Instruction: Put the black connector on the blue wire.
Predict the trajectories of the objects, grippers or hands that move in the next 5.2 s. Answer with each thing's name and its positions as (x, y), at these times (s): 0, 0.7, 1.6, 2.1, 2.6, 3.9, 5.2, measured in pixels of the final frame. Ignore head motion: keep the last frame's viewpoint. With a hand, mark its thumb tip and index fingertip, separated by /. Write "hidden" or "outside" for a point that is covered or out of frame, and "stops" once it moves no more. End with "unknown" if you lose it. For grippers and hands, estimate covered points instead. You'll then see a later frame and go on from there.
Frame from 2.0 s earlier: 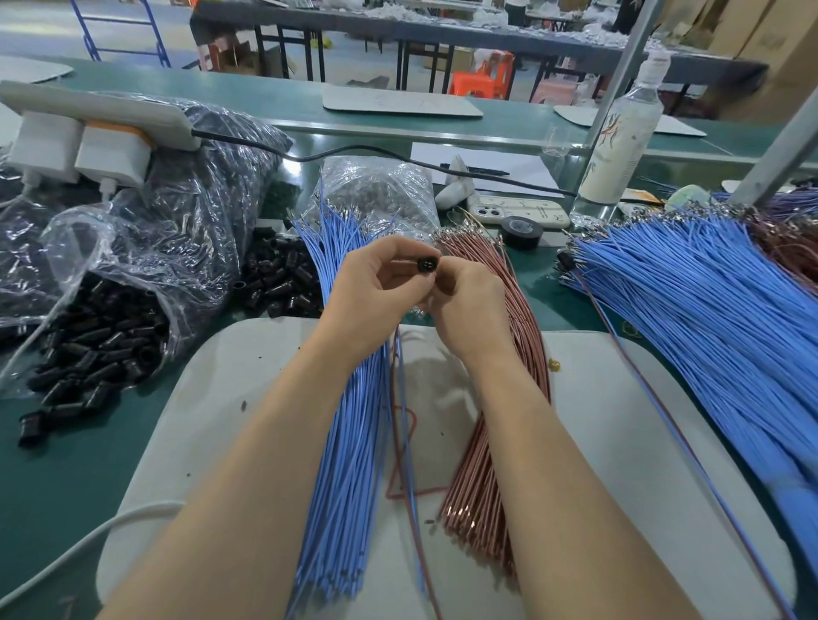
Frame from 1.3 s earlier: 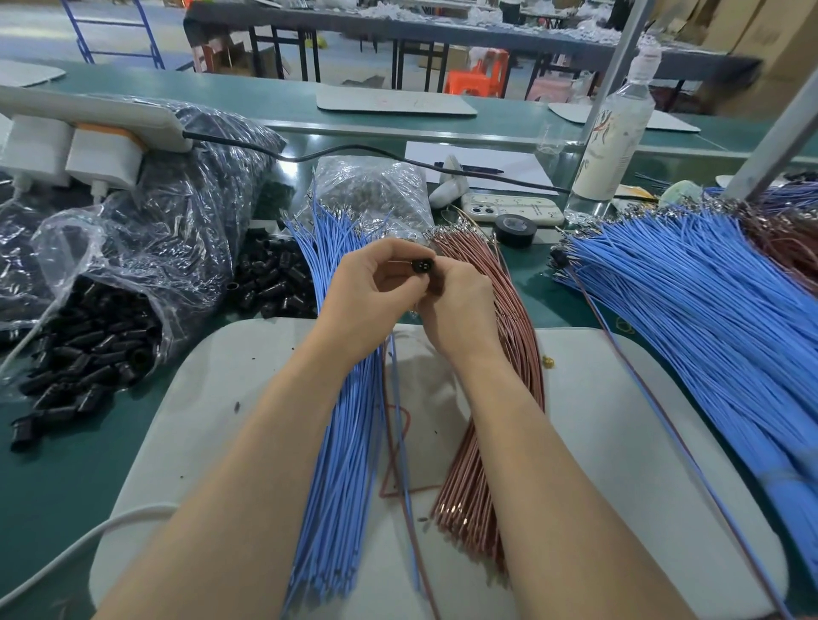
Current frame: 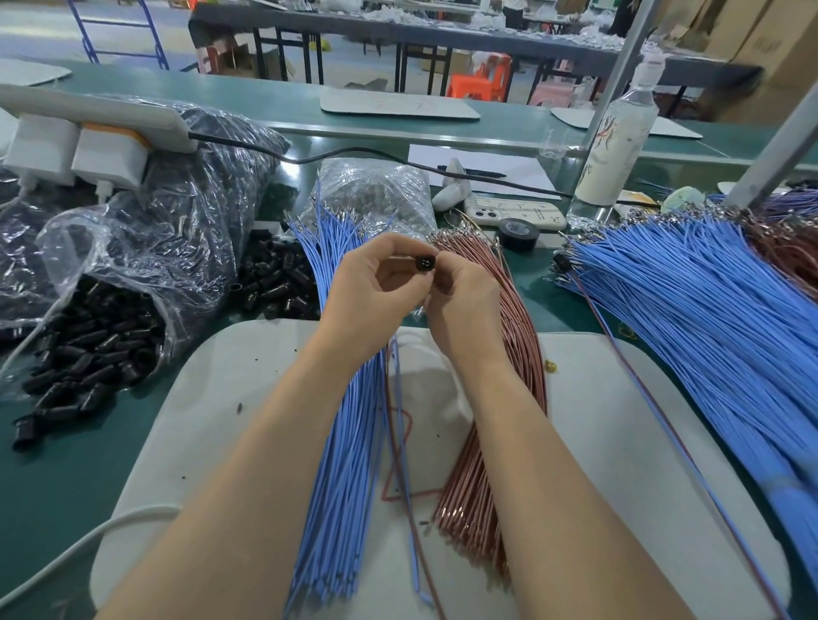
black connector: (417, 254) (412, 239) (398, 254) (405, 260) (414, 259) (405, 262) (411, 266)
small clear insert: hidden hidden (447, 233) (419, 252) hidden (415, 253) (419, 255)
right hand: (423, 280)/(409, 275) (406, 284)/(404, 276) (447, 243)/(439, 225) (428, 253)/(418, 239) (405, 264)/(412, 250) (420, 252)/(411, 244) (427, 252)/(418, 247)

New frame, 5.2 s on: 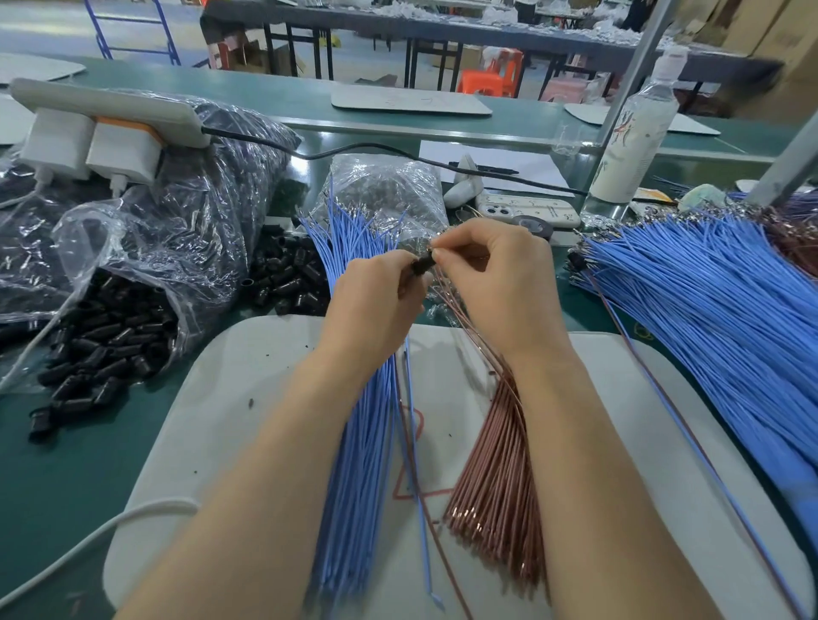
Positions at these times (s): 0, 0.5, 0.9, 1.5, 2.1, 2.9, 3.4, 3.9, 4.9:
black connector: (423, 263) (433, 274) (418, 269) (415, 261) (420, 264) (428, 271) (401, 243) (403, 246) (423, 262)
small clear insert: (432, 252) (437, 265) (449, 256) (433, 255) (436, 259) (441, 265) hidden hidden hidden
left hand: (423, 272)/(419, 285) (432, 279)/(441, 273) (421, 277)/(430, 264) (413, 270)/(424, 255) (420, 272)/(431, 258) (432, 276)/(441, 269) (405, 247)/(405, 243) (407, 250)/(407, 242) (424, 270)/(441, 257)
right hand: (440, 249)/(431, 243) (441, 271)/(439, 264) (457, 254)/(448, 248) (436, 260)/(434, 251) (440, 258)/(431, 256) (446, 266)/(441, 261) (437, 291)/(420, 278) (433, 271)/(431, 267) (436, 251)/(432, 250)

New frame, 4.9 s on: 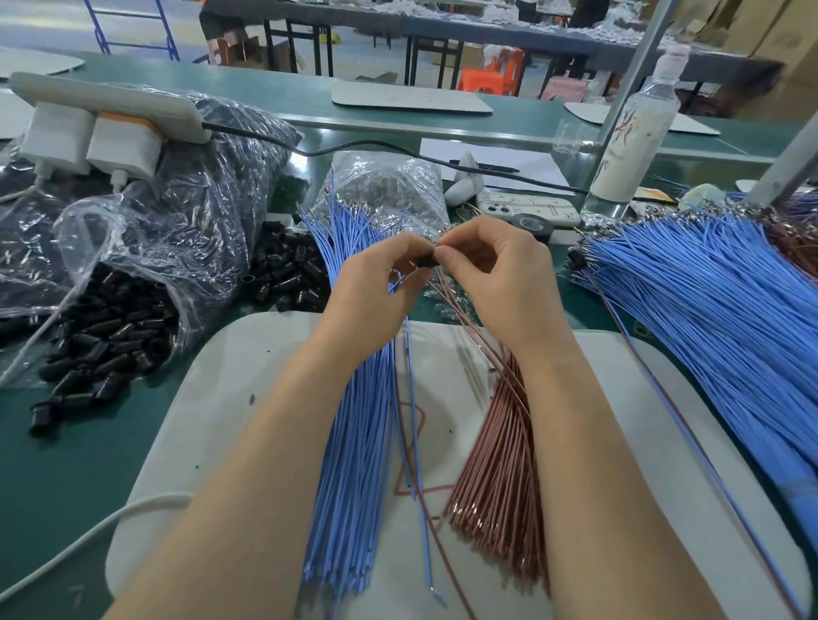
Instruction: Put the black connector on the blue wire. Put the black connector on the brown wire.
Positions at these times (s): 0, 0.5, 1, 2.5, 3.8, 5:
black connector: (426, 260) (441, 261) (443, 265) (419, 222) hidden (542, 274)
blue wire: (414, 415) (414, 414) (413, 417) (413, 405) hidden (672, 414)
brown wire: (406, 441) (406, 444) (400, 442) (402, 431) (576, 548) (674, 401)
left hand: (426, 267)/(443, 254) (441, 268)/(442, 267) (446, 267)/(451, 268) (425, 233)/(426, 226) (613, 241)/(597, 256) (271, 224)/(271, 211)
right hand: (439, 248)/(435, 247) (452, 238)/(446, 240) (450, 238)/(446, 242) (425, 228)/(402, 233) (625, 268)/(630, 261) (318, 275)/(318, 258)

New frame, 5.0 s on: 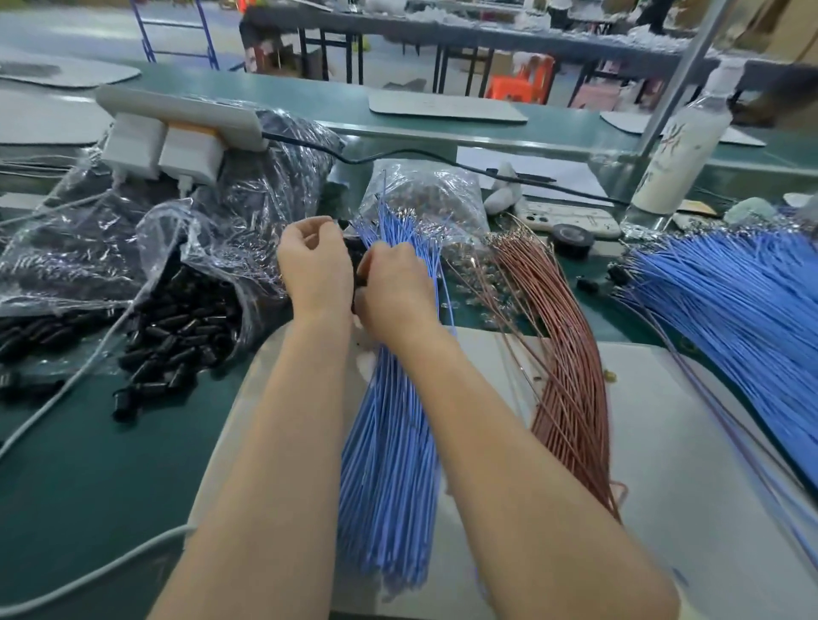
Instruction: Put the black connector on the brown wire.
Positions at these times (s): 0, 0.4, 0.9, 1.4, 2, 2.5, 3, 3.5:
black connector: hidden hidden hidden (476, 280) (439, 250) (442, 254) (444, 258) (449, 255)
blue wire: hidden hidden (444, 362) (445, 321) (420, 349) (521, 231) (587, 209) (584, 207)
left hand: (331, 229)/(331, 217) (437, 253)/(445, 259) (383, 220)/(377, 241) (486, 261)/(505, 298) (432, 226)/(464, 256) (438, 238)/(443, 242) (447, 260)/(444, 252) (454, 261)/(448, 253)
right hand: (369, 279)/(369, 263) (428, 273)/(434, 259) (422, 310)/(436, 336) (549, 219)/(550, 217) (412, 285)/(416, 297) (499, 243)/(511, 236) (493, 229)/(497, 228) (487, 230)/(491, 230)

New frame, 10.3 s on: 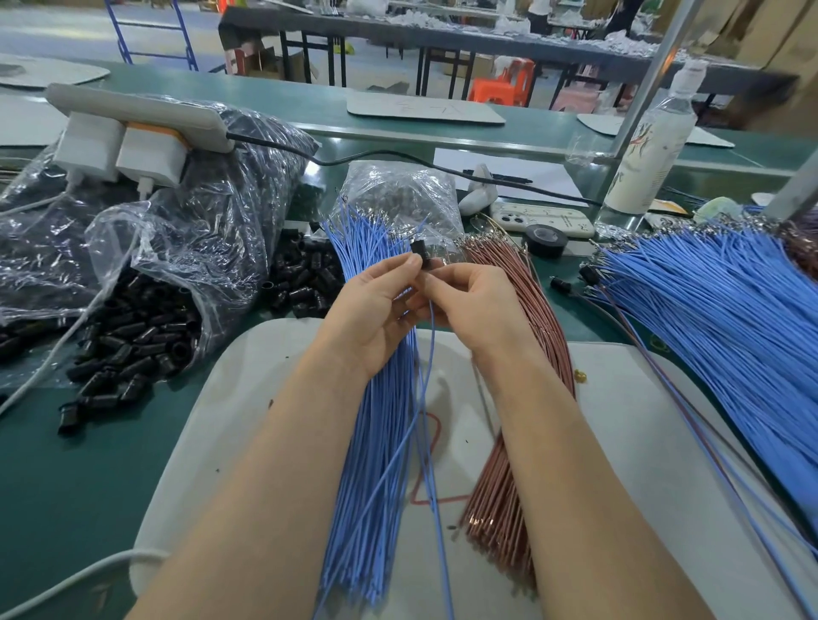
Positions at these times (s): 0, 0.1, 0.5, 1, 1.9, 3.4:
black connector: (415, 250) (415, 250) (415, 246) (417, 248) (394, 247) (413, 243)
blue wire: (421, 409) (421, 409) (419, 410) (419, 409) (407, 384) (412, 384)
right hand: (413, 276)/(410, 288) (411, 282)/(411, 293) (412, 282)/(405, 295) (413, 276)/(407, 294) (458, 319)/(472, 326) (447, 269)/(442, 272)

